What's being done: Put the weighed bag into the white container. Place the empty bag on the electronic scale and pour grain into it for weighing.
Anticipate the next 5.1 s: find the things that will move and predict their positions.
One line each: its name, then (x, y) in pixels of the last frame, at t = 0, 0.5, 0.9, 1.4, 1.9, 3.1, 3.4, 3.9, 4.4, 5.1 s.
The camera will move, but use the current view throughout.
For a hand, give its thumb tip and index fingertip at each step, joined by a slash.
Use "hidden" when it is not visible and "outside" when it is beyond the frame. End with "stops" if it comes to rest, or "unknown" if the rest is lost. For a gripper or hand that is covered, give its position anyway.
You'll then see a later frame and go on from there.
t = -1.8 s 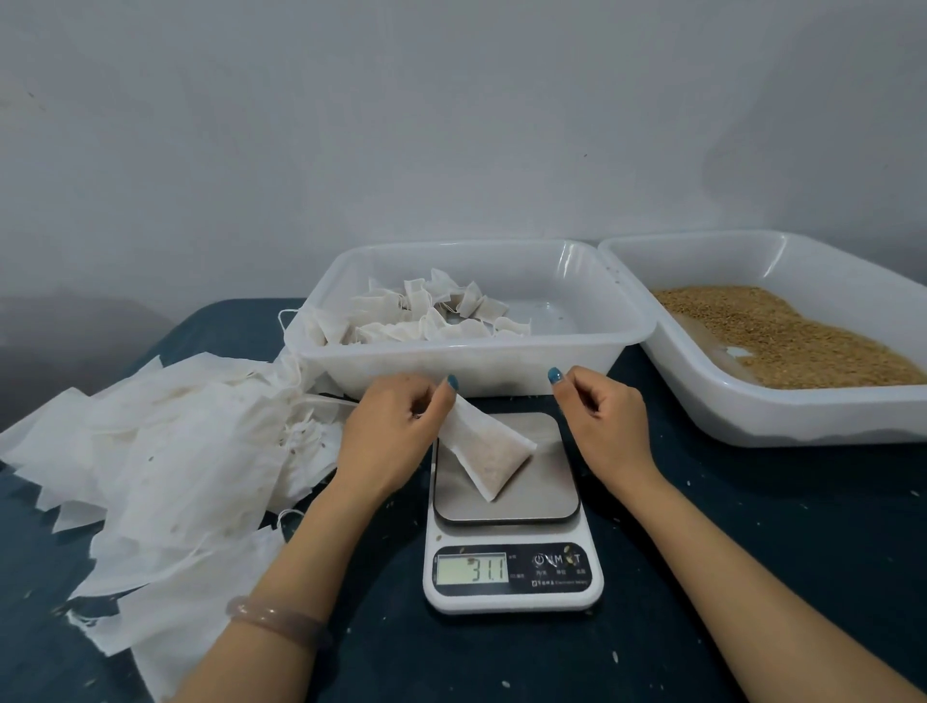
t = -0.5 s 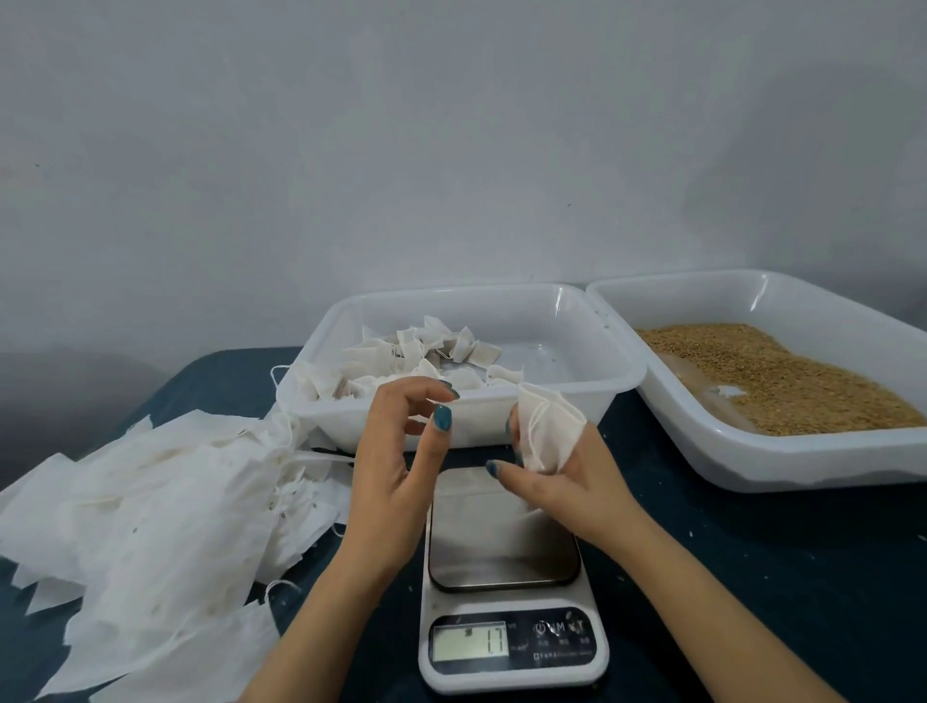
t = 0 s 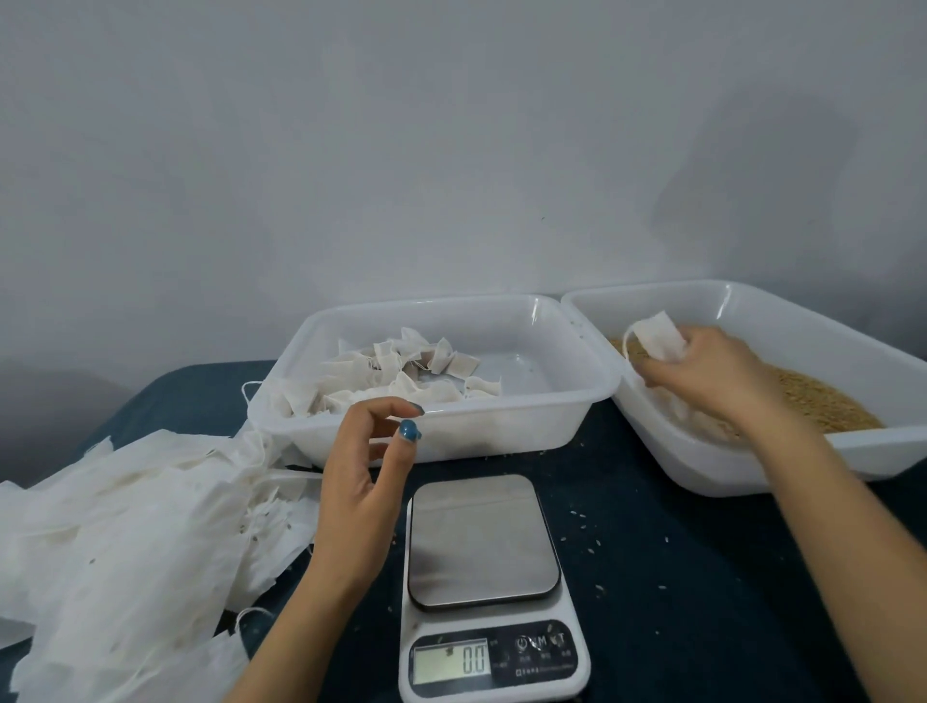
white drawstring filter bag: (663, 342) (680, 392) (682, 388) (688, 399) (692, 402) (540, 448) (489, 481) (464, 514) (457, 514) (456, 518)
left hand: (404, 423)/(421, 410) (406, 429)/(423, 418) (410, 433)/(427, 421) (411, 431)/(429, 425) (409, 428)/(427, 421) (496, 487)/(475, 435) (510, 489)/(495, 463) (443, 466)/(443, 467) (420, 441)/(419, 438) (436, 459)/(419, 493)
right hand: (637, 365)/(651, 359) (680, 410)/(713, 414) (699, 411)/(717, 399) (695, 415)/(723, 412) (691, 420)/(724, 418) (496, 464)/(512, 459) (462, 509)/(479, 481) (505, 460)/(482, 490) (521, 460)/(536, 501) (521, 467)/(544, 509)

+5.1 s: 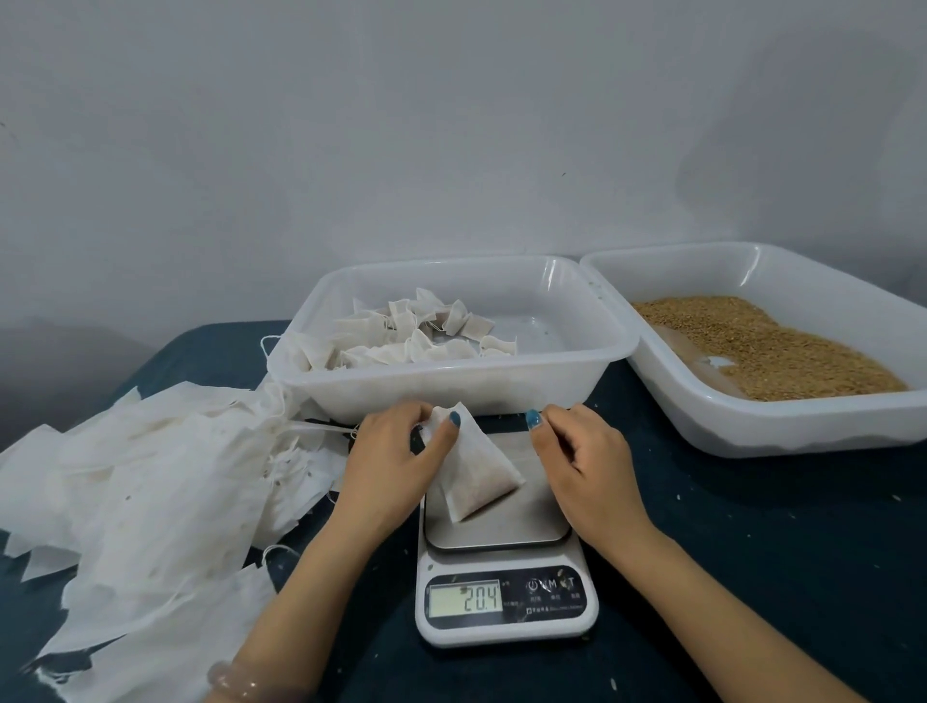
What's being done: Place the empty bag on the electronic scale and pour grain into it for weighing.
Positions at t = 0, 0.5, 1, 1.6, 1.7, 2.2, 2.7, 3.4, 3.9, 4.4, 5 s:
white drawstring filter bag: (471, 467) (471, 464) (338, 298) hidden hidden hidden hidden hidden hidden hidden hidden
white drawstring filter bag: hidden hidden hidden hidden hidden hidden hidden (326, 381) (352, 373) (477, 446) (456, 468)
left hand: (452, 412)/(434, 445) (451, 436)/(454, 423) (316, 261)/(319, 246) (355, 341)/(346, 359) (387, 393)/(360, 419) (322, 440)/(340, 418) (323, 447)/(321, 438) (284, 387)/(286, 386) (318, 332)/(318, 345) (438, 417)/(452, 418) (462, 420)/(455, 401)
right hand: (536, 420)/(558, 461) (535, 422)/(549, 462) (535, 422)/(541, 464) (533, 426)/(536, 464) (533, 425)/(537, 464) (528, 426)/(532, 463) (527, 425)/(530, 463) (528, 425)/(529, 463) (517, 426)/(518, 459) (518, 415)/(482, 409) (491, 446)/(493, 433)

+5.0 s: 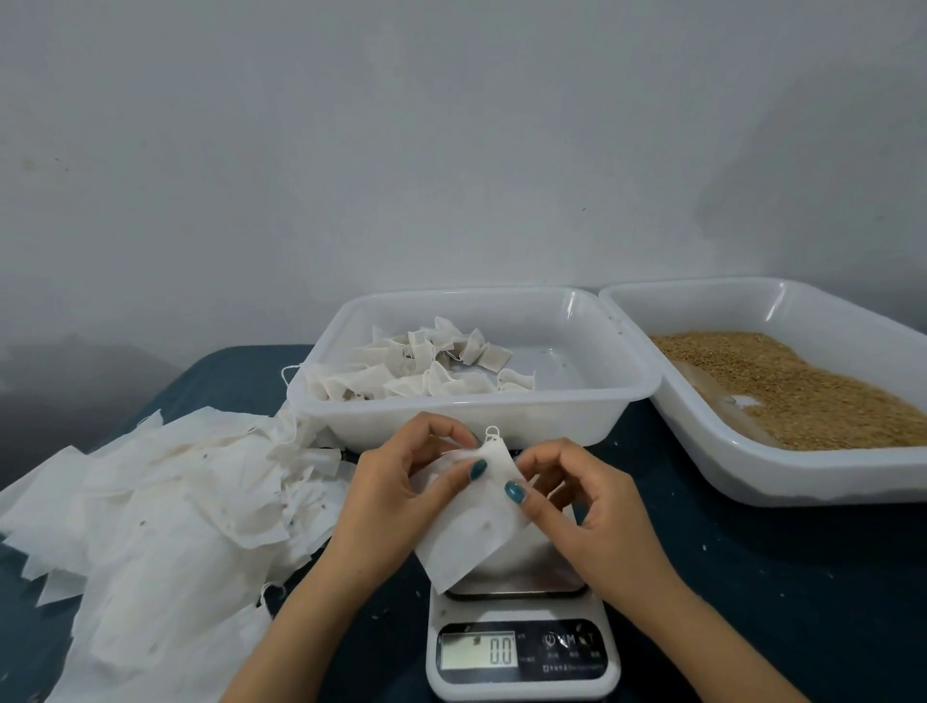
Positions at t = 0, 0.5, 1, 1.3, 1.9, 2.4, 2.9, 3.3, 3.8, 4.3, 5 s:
white drawstring filter bag: (472, 512) (472, 505) (460, 510) (457, 506) (489, 486) (499, 458) (504, 476) (497, 479) (487, 473) (491, 488) (483, 488)
left hand: (480, 461)/(473, 441) (466, 448)/(463, 439) (462, 451)/(469, 443) (471, 454)/(468, 446) (524, 554)/(507, 438) (502, 500)/(493, 444) (503, 496)/(497, 436) (500, 493)/(495, 463) (483, 470)/(477, 460) (527, 530)/(503, 437) (483, 522)/(486, 473)
right hand: (508, 489)/(511, 476) (524, 469)/(525, 456) (513, 498)/(527, 481) (501, 516)/(524, 494) (527, 475)/(514, 462) (551, 453)/(529, 468) (543, 460)/(540, 479) (535, 468)/(519, 480) (497, 525)/(508, 469) (511, 490)/(514, 480) (502, 500)/(492, 506)

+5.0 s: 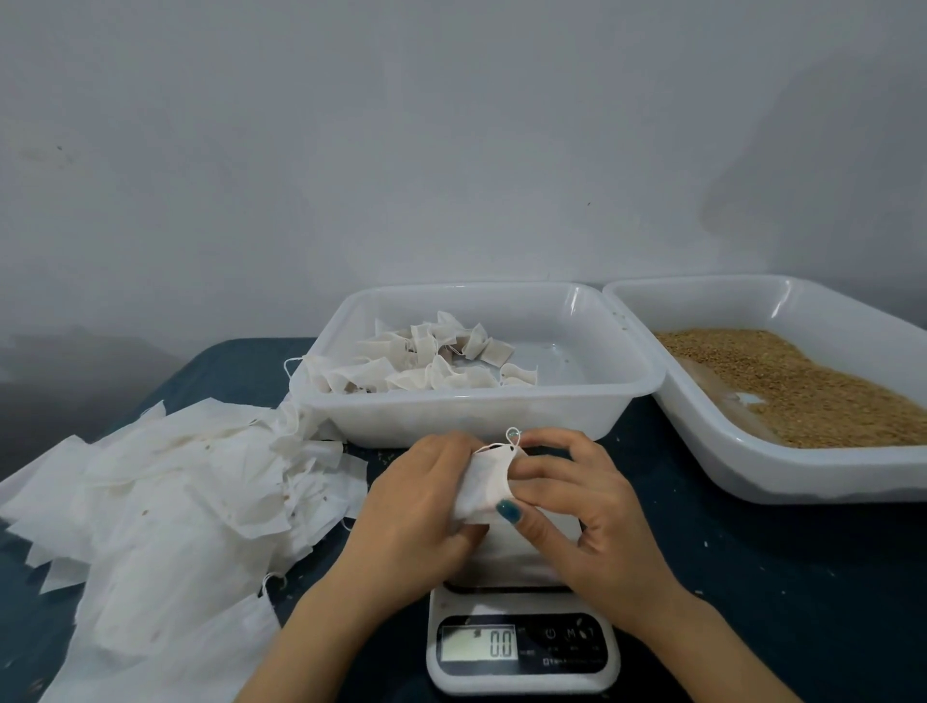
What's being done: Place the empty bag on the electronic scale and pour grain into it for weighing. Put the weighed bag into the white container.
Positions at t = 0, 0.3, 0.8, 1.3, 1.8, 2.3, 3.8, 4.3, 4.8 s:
white drawstring filter bag: (485, 481) (479, 465) (462, 451) (455, 446) (459, 450) (453, 445) (467, 464) (467, 475) (461, 470)
clear plastic scoop: (729, 399) (729, 399) (717, 388) (716, 386) (727, 383) (727, 381) (563, 411) (528, 408) (536, 396)
left hand: (484, 515)/(488, 466) (479, 489)/(466, 470) (469, 471)/(451, 460) (456, 470)/(445, 459) (460, 469)/(451, 458) (450, 473)/(445, 461) (476, 494)/(466, 467) (500, 502)/(474, 462) (492, 487)/(470, 461)
right hand: (504, 493)/(494, 499) (557, 440)/(526, 445) (736, 409)/(780, 428) (743, 408)/(768, 426) (774, 403)/(757, 389) (750, 373)/(760, 404) (651, 389)/(610, 355) (610, 341)/(576, 328) (633, 341)/(598, 324)

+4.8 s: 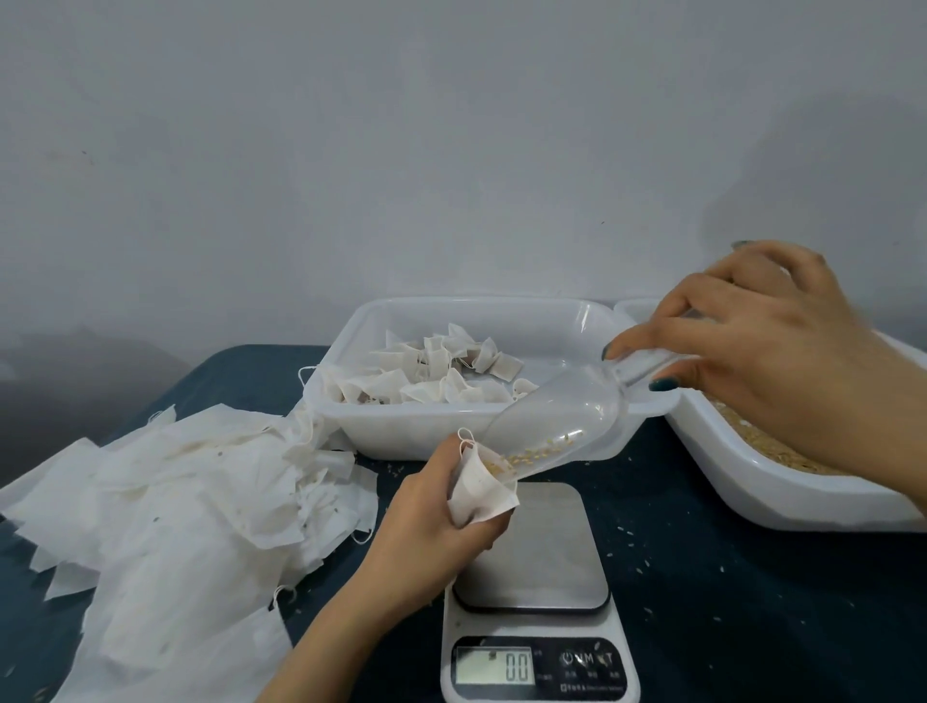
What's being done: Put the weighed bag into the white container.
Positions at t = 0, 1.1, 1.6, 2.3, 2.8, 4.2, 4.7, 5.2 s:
white drawstring filter bag: (479, 487) (499, 460) (518, 513) (516, 517) (523, 521) hidden hidden hidden
clear plastic scoop: (562, 415) (744, 425) stops
left hand: (511, 505)/(489, 478) (488, 421)/(516, 434) (470, 450)/(502, 457) (451, 434)/(461, 446) (498, 490)/(460, 522) (462, 357)/(447, 370) (316, 426)/(283, 384) (288, 412)/(275, 413)
right hand: (660, 363)/(622, 344) (772, 443)/(785, 455) (588, 440)/(580, 439) (596, 461)/(610, 494) (593, 465)/(607, 494) (586, 473)/(597, 501) stops

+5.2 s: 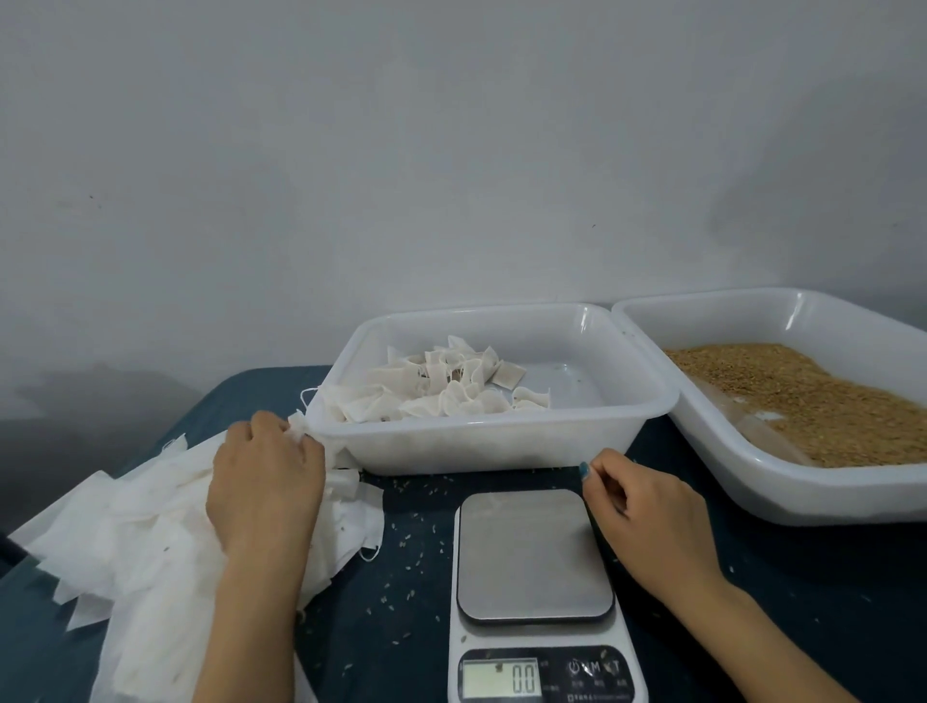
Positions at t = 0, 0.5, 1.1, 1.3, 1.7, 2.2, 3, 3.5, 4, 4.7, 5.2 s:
white drawstring filter bag: hidden (322, 416) (535, 512) (543, 505) (539, 483) (533, 519) (533, 499) (511, 488) (521, 493) (520, 514) (511, 495)
left hand: (290, 435)/(279, 437) (295, 380)/(289, 400) (551, 475)/(528, 475) (552, 464)/(528, 467) (518, 444)/(512, 462) (524, 462)/(536, 469) (488, 435)/(489, 460) (461, 422)/(470, 448) (534, 475)/(519, 427) (543, 542)/(516, 500) (527, 518)/(507, 492)
right hand: (588, 476)/(601, 501) (586, 476)/(599, 502) (549, 482)/(531, 469) (561, 472)/(558, 466) (562, 474)/(574, 465) (553, 467)/(560, 463) (584, 448)/(575, 461) (561, 493)/(576, 473) (549, 502)/(539, 483) (542, 518)/(541, 524) (696, 389)/(686, 375)

